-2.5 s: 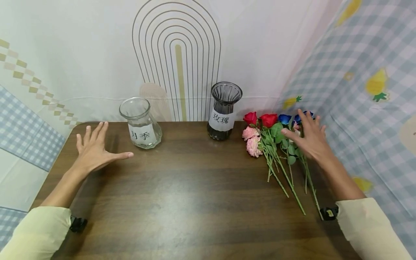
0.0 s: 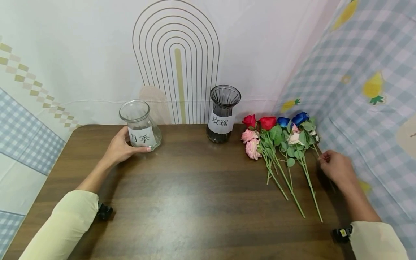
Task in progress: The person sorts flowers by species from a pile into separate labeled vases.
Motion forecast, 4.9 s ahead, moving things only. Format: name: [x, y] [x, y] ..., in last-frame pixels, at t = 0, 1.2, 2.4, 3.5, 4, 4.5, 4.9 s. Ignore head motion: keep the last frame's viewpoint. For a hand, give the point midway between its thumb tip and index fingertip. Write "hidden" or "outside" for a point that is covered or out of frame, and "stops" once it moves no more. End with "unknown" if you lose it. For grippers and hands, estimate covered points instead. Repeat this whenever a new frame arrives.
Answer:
cream peony-like flower stem: [298, 149] [299, 149] [309, 139] [314, 123] [311, 111] [301, 103] [295, 100]
right hand: [322, 159] [305, 173] [312, 156] [305, 145] [293, 133] [277, 120] [268, 114]

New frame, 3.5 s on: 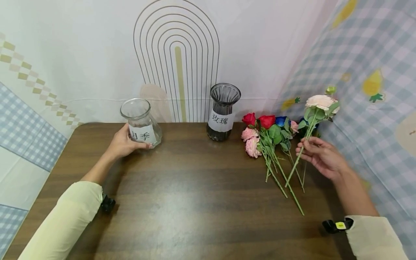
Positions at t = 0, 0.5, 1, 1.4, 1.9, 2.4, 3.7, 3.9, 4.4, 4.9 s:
cream peony-like flower stem: [313, 121] [310, 109] [300, 101] [294, 98] [291, 92] [284, 84] [231, 81] [222, 78] [198, 79] [177, 83]
right hand: [305, 144] [292, 131] [276, 118] [267, 112] [258, 103] [247, 94] [198, 87] [189, 85] [169, 90] [154, 100]

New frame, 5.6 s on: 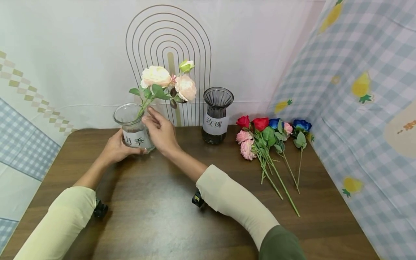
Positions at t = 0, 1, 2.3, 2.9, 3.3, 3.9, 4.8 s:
cream peony-like flower stem: [158, 89] [149, 100] stops
right hand: [147, 111] [165, 127] [203, 138] [223, 140] [235, 141] [255, 145] [262, 159]

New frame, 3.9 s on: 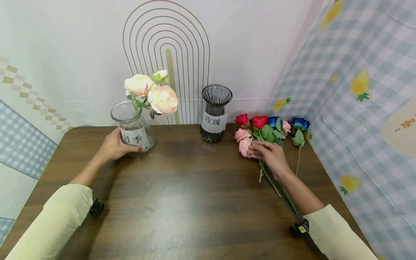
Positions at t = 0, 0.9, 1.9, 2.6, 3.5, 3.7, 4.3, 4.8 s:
large pink double-bloom flower stem: [246, 147] [252, 149] [253, 143] [261, 132] [260, 127] [260, 124] [248, 120] [237, 116]
right hand: [253, 143] [261, 157] [259, 157] [254, 146] [246, 133] [244, 130] [230, 124] [218, 119]

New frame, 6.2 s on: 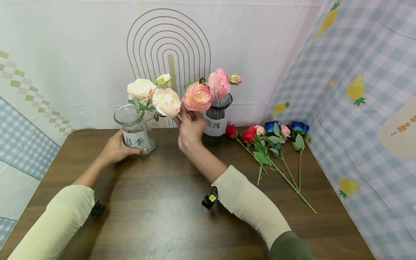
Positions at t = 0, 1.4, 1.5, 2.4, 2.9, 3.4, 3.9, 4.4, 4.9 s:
large pink double-bloom flower stem: [198, 97] [179, 89] [178, 91] [155, 96] [153, 87] [146, 85] stops
right hand: [182, 101] [163, 100] [160, 100] [144, 116] [143, 119] [154, 129] [168, 137] [189, 142] [220, 139]

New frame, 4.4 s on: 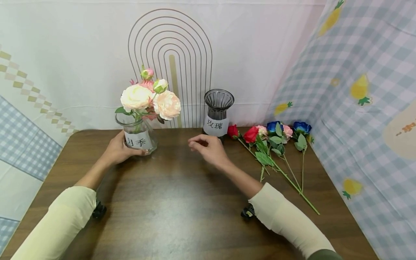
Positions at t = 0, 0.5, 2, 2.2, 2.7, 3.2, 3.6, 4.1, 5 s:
large red rose: [263, 152] [263, 152] [263, 149] [273, 139] [307, 136] [311, 137] stops
blue rose: [274, 129] [274, 129] [274, 129] [278, 128] [290, 126] [297, 126] stops
small pink double-bloom flower stem: [272, 144] [272, 144] [272, 144] [272, 144] [272, 144] [272, 144] [272, 144] [264, 143] [266, 135]
right hand: [191, 143] [222, 140] [278, 161] [286, 154] [310, 153] [307, 149] [273, 158] [262, 165] [264, 154]

